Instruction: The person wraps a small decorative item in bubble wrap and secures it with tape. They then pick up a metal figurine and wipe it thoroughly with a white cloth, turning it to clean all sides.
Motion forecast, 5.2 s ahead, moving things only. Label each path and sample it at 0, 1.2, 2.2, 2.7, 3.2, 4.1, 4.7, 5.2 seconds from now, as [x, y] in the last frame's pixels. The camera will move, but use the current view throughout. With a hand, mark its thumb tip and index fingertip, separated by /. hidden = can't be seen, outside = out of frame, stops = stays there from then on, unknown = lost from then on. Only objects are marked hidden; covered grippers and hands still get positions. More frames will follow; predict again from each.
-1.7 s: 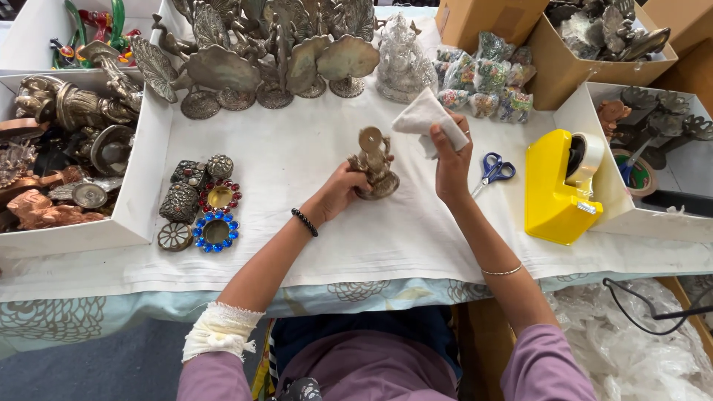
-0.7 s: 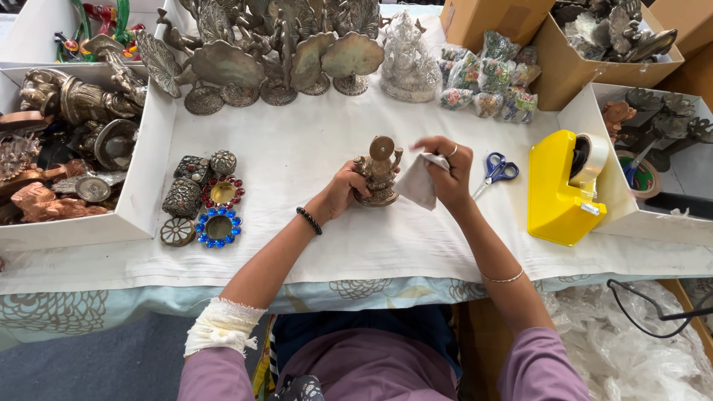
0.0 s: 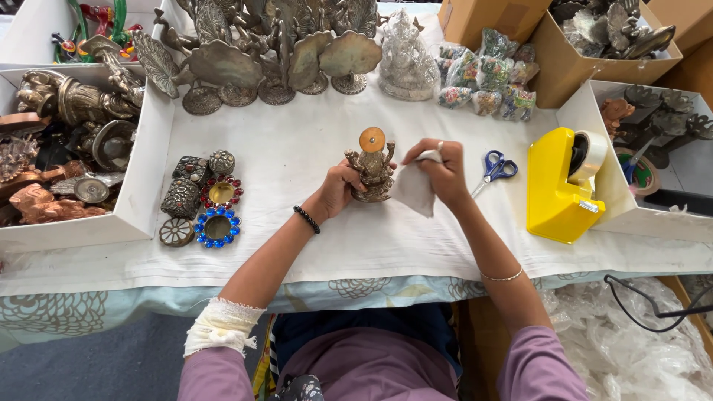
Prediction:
metal deity figurine: [372, 167] [372, 154] [347, 138] [352, 140] [367, 152] [393, 147] [389, 170] [351, 138]
white cloth: [416, 185] [411, 163] [386, 150] [395, 153] [405, 167] [427, 144] [414, 147] [377, 158]
left hand: [357, 184]/[389, 163] [360, 168]/[388, 152] [349, 136]/[366, 139] [371, 156]/[365, 124] [382, 172]/[368, 130] [384, 171]/[357, 128] [385, 190]/[386, 152] [351, 137]/[359, 140]
right hand: [425, 163]/[407, 156] [413, 143]/[405, 129] [391, 154]/[383, 156] [402, 143]/[387, 140] [415, 135]/[384, 142] [415, 142]/[407, 127] [405, 150]/[391, 142] [380, 177]/[362, 152]

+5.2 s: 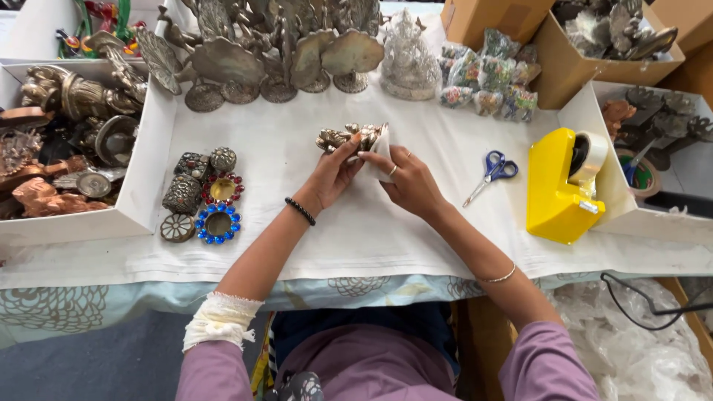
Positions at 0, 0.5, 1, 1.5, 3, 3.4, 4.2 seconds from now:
metal deity figurine: [353, 138] [400, 153] [409, 162] [363, 167] [400, 170] [393, 166] [381, 157]
white cloth: [379, 158] [427, 134] [425, 134] [398, 160] [416, 141] [411, 136] [407, 138]
left hand: [353, 138]/[361, 141] [385, 170]/[383, 165] [402, 191]/[398, 153] [353, 141]/[366, 151] [391, 198]/[398, 158] [380, 164]/[370, 180] [389, 181]/[371, 142]
right hand: [381, 177]/[363, 152] [433, 139]/[415, 129] [430, 137]/[412, 135] [389, 173]/[386, 150] [419, 132]/[409, 138] [406, 143]/[399, 141] [403, 139]/[402, 129]

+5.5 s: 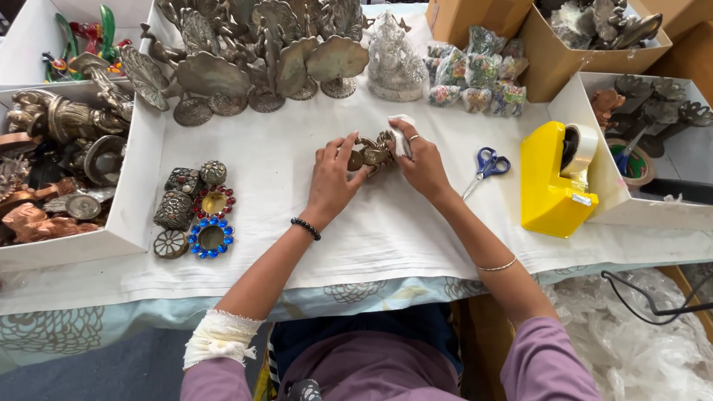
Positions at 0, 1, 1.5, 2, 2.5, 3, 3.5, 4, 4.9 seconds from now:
metal deity figurine: [370, 154] [363, 154] [362, 152] [374, 161] [361, 151] [369, 178] [382, 179] [364, 167] [356, 151]
white cloth: [400, 134] [393, 134] [391, 138] [395, 130] [383, 161] [381, 155] stops
left hand: [368, 171]/[354, 132] [365, 159]/[334, 125] [366, 179]/[365, 141] [366, 161]/[355, 147] [361, 177]/[359, 135] [362, 160]/[365, 142] [390, 206]/[393, 173] [357, 152]/[353, 139] [364, 181]/[341, 140]
right hand: [389, 142]/[393, 120] [388, 151]/[383, 124] [393, 158]/[381, 129] [388, 142]/[383, 130] [391, 143]/[372, 135] [381, 147]/[374, 139] [382, 144]/[375, 137] [378, 148]/[375, 127] [375, 153]/[375, 124]

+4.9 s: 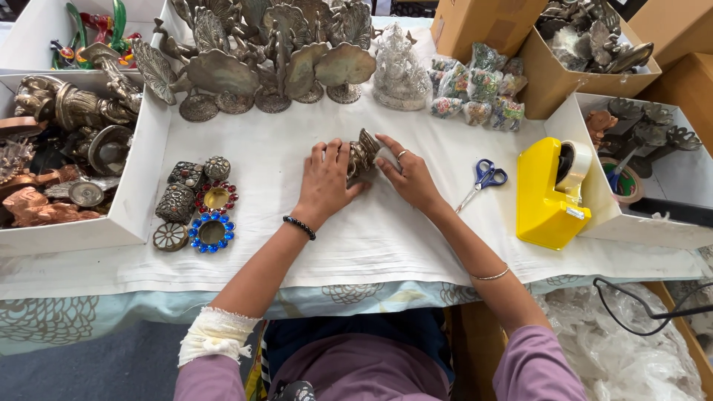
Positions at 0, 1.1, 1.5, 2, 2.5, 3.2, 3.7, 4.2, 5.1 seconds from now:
metal deity figurine: [359, 157] [366, 165] [359, 156] [373, 166] [364, 173] [365, 162] [365, 163] [369, 165] [373, 170]
white cloth: [385, 160] [387, 172] [384, 153] [397, 161] [382, 155] [379, 179] [380, 177] [381, 174] [395, 183]
left hand: [365, 188]/[345, 146] [370, 192]/[355, 145] [368, 188]/[342, 143] [375, 183]/[365, 154] [358, 154]/[350, 172] [374, 197]/[360, 150] [371, 193]/[358, 147] [370, 183]/[360, 150] [369, 189]/[364, 152]
right hand: [377, 160]/[379, 133] [378, 159]/[379, 132] [383, 157]/[395, 120] [394, 145]/[400, 138] [381, 160]/[384, 143] [377, 163]/[374, 156] [377, 165]/[375, 157] [386, 157]/[378, 141] [388, 162]/[384, 172]

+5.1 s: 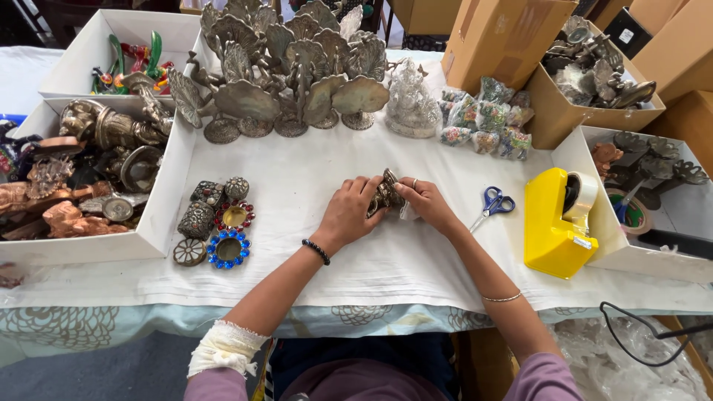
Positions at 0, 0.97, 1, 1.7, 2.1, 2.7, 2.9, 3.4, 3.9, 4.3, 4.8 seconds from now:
metal deity figurine: [385, 194] [384, 192] [384, 193] [385, 193] [386, 192] [384, 187] [376, 181] [368, 195] [369, 202] [370, 198] [374, 203]
white cloth: [405, 207] [407, 209] [406, 210] [406, 209] [406, 209] [404, 208] [401, 209] [394, 211] [410, 183] [426, 176] [393, 181]
left hand: [381, 212]/[378, 176] [383, 213]/[380, 177] [383, 213]/[380, 177] [383, 210]/[377, 176] [384, 211]/[378, 175] [386, 202]/[373, 172] [367, 179]/[366, 169] [354, 168]/[372, 189] [361, 172]/[378, 194] [360, 169]/[379, 190] [363, 178]/[379, 192]
right hand: [399, 187]/[395, 196] [400, 187]/[395, 194] [400, 187]/[394, 194] [399, 185]/[392, 190] [399, 185]/[392, 191] [391, 196]/[388, 185] [390, 197]/[388, 175] [387, 199]/[388, 182] [429, 168]/[403, 149] [436, 164]/[435, 154] [396, 185]/[384, 178]

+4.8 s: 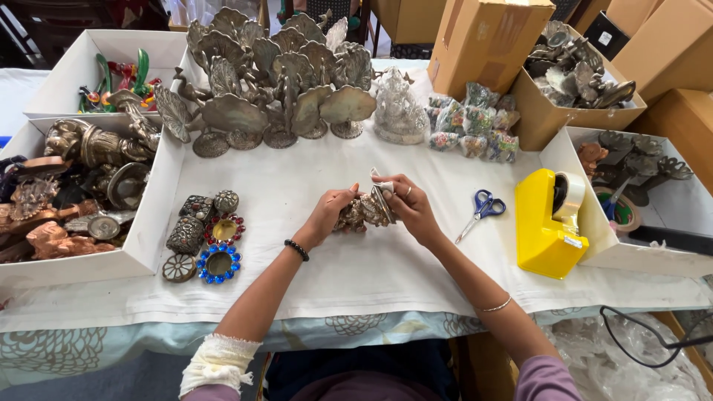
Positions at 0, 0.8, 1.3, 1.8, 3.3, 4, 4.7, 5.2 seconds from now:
metal deity figurine: [365, 209] [366, 214] [376, 205] [388, 210] [372, 203] [373, 204] [368, 196] [369, 197]
white cloth: [383, 187] [373, 187] [393, 207] [392, 192] [393, 208] [385, 203] [377, 190] [378, 201]
left hand: [353, 185]/[370, 199] [359, 192]/[369, 204] [357, 194]/[366, 190] [381, 225]/[381, 184] [364, 209]/[368, 183] [369, 217]/[371, 186] [372, 211]/[366, 178] [373, 212]/[363, 172]
right hand: [386, 191]/[374, 184] [384, 201]/[376, 184] [390, 200]/[382, 205] [405, 195]/[397, 183] [384, 210]/[377, 201] [383, 205]/[378, 208] [381, 208]/[375, 196] [389, 192]/[380, 193]

